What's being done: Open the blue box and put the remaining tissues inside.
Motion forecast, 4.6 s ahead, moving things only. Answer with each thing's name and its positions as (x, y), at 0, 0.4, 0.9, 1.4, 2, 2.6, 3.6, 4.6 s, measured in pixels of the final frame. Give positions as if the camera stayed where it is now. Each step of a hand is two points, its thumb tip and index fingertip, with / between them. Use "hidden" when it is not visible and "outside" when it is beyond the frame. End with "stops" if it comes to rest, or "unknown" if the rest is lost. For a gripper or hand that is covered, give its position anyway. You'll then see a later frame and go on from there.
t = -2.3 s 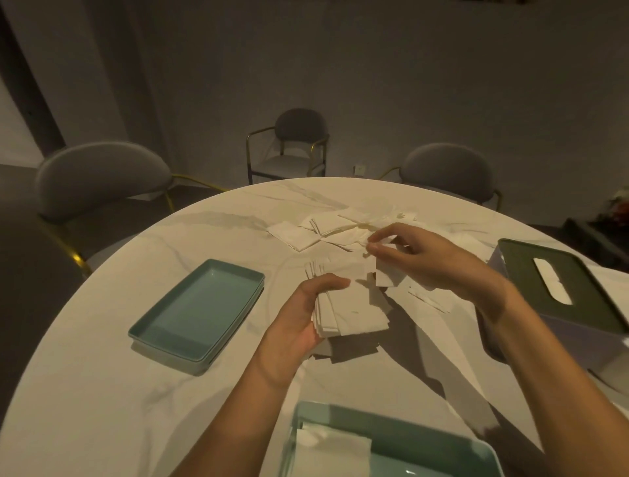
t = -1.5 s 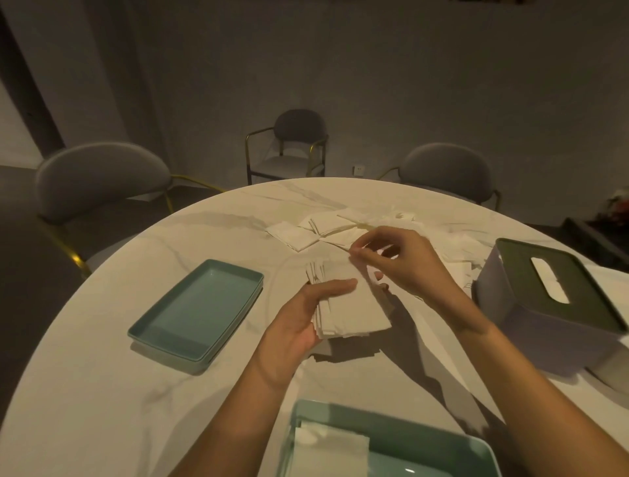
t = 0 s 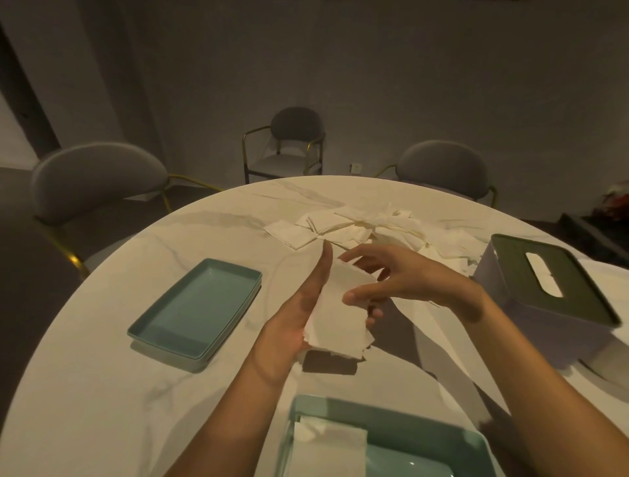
stack of white tissues: (340, 310) (343, 271) (342, 287) (343, 288) (342, 285) (396, 364) (432, 476) (432, 476)
left hand: (330, 245)/(370, 273) (343, 287)/(335, 258) (329, 257)/(331, 257) (342, 248)/(337, 257) (336, 297)/(331, 274) (399, 392)/(365, 348) (406, 382)/(372, 360) (371, 280)/(365, 275)
right hand: (343, 292)/(338, 262) (359, 279)/(354, 258) (353, 293)/(340, 248) (353, 288)/(347, 256) (363, 299)/(363, 276) (457, 364)/(445, 343) (418, 321)/(432, 298) (402, 274)/(408, 253)

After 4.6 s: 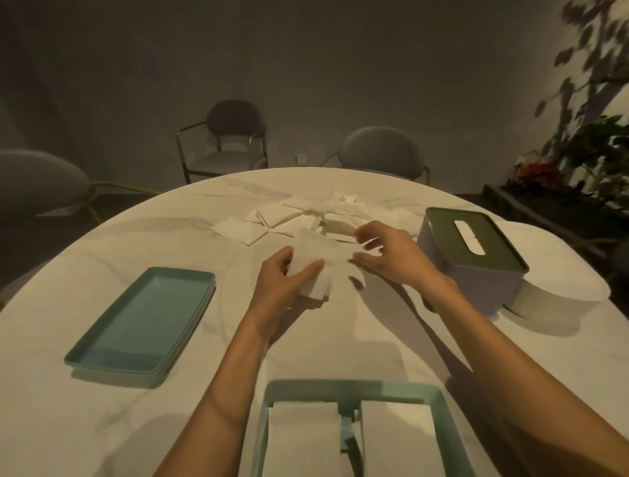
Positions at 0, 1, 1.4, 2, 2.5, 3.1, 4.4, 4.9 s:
stack of white tissues: (313, 264) (278, 262) (316, 281) (312, 270) (323, 278) (310, 282) (269, 270) (298, 273)
left hand: (324, 264)/(318, 260) (282, 254)/(294, 242) (313, 256)/(336, 252) (300, 238)/(318, 255) (304, 231)/(351, 252) (295, 229)/(341, 256) (259, 239)/(278, 243) (277, 237)/(310, 241)
right hand: (353, 255)/(356, 235) (347, 206)/(341, 199) (313, 252)/(315, 241) (344, 260)/(332, 250) (322, 241)/(322, 230) (312, 255)/(309, 246) (298, 191)/(296, 193) (294, 240)/(300, 220)

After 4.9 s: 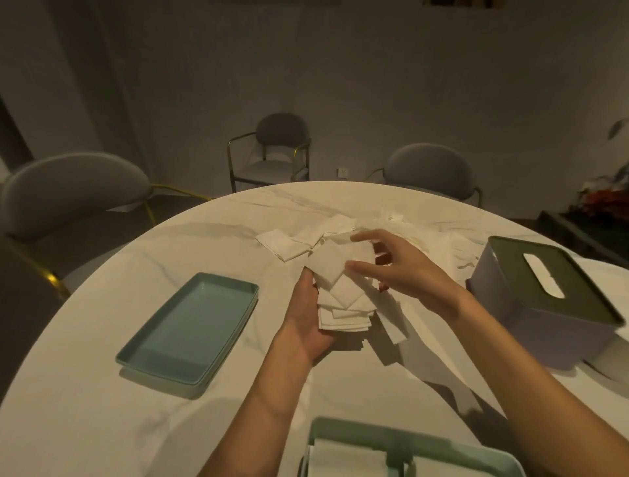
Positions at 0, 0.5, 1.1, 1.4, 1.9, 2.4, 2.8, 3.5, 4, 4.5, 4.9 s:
stack of white tissues: (344, 295) (342, 301) (349, 300) (348, 302) (347, 302) (344, 308) (324, 299) (348, 303) (339, 301) (335, 298) (330, 296)
left hand: (325, 255)/(360, 263) (347, 270)/(366, 269) (339, 259)/(370, 271) (324, 252)/(370, 270) (324, 252)/(365, 271) (356, 262)/(377, 277) (334, 273)/(342, 266) (358, 262)/(370, 270) (353, 268)/(360, 269) (342, 262)/(353, 263) (339, 261)/(343, 263)
right hand: (344, 260)/(350, 239) (349, 265)/(346, 251) (346, 256)/(350, 242) (350, 261)/(358, 248) (352, 264)/(348, 251) (353, 265)/(355, 260) (392, 357)/(382, 333) (344, 271)/(343, 266) (375, 247)/(390, 232) (404, 227)/(399, 225) (407, 204)/(402, 213)

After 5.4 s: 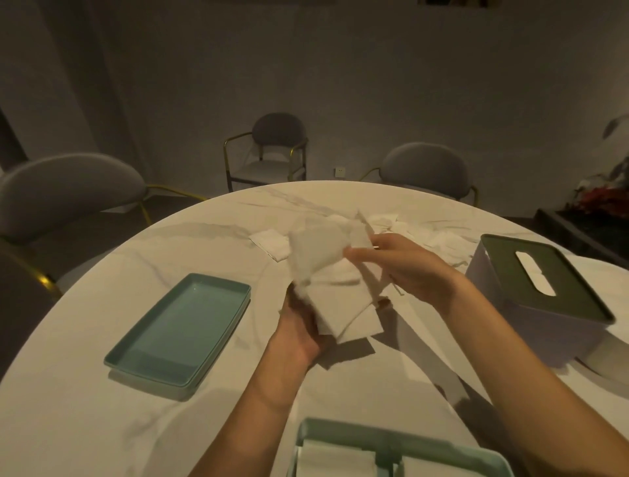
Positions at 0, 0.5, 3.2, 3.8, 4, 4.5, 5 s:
stack of white tissues: (339, 297) (339, 300) (342, 309) (350, 329) (351, 330) (347, 318) (342, 307)
left hand: (310, 270)/(341, 271) (323, 259)/(350, 266) (309, 288)/(327, 292) (325, 302)/(345, 300) (324, 286)/(342, 296) (317, 279)/(333, 262) (315, 295)/(322, 268)
right hand: (345, 249)/(343, 252) (341, 240)/(342, 238) (353, 249)/(338, 233) (317, 296)/(305, 261) (321, 281)/(316, 269) (370, 185)/(372, 171) (345, 245)/(352, 241)

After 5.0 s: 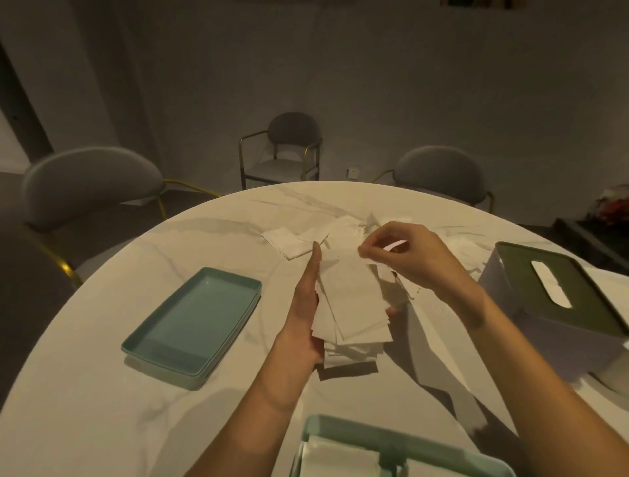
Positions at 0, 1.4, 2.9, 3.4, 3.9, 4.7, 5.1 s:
stack of white tissues: (352, 308) (360, 306) (355, 300) (351, 316) (354, 287) (321, 288) (346, 305)
left hand: (326, 294)/(333, 268) (351, 302)/(353, 272) unknown
right hand: (357, 247)/(364, 243) (358, 267)/(359, 252) (344, 253)/(346, 253) (364, 296)/(359, 280) (387, 256)/(396, 253) (378, 326)/(376, 322) (384, 299)/(371, 279)

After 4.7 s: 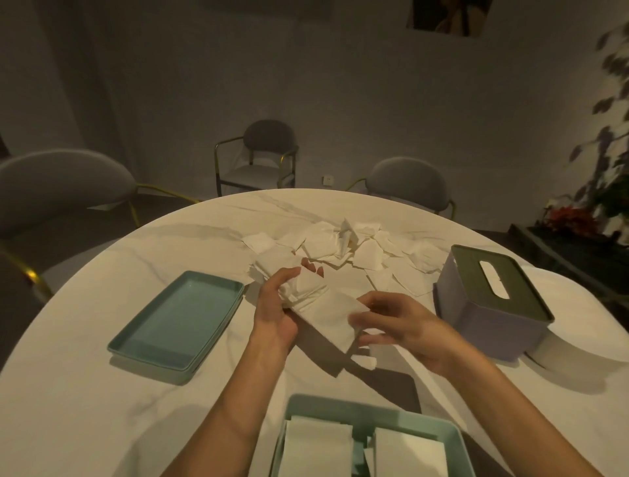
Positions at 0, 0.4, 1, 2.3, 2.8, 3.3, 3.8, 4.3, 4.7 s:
stack of white tissues: (300, 287) (323, 302) (348, 329) (356, 333) (357, 331) (355, 329) (362, 325) (405, 442) (348, 472)
left hand: (309, 272)/(312, 262) (322, 257)/(357, 277) (371, 298)/(389, 318) (328, 292)/(327, 290) (337, 292)/(335, 287) (350, 342)/(343, 305) (354, 324)/(347, 301) (409, 469)/(366, 405) outside/(309, 415)
right hand: (351, 319)/(349, 316) (355, 294)/(344, 277) (356, 310)/(354, 268) (355, 344)/(364, 289) (347, 339)/(357, 287) (369, 345)/(370, 294) (400, 335)/(392, 305) (427, 381)/(411, 373) (345, 398)/(353, 380)

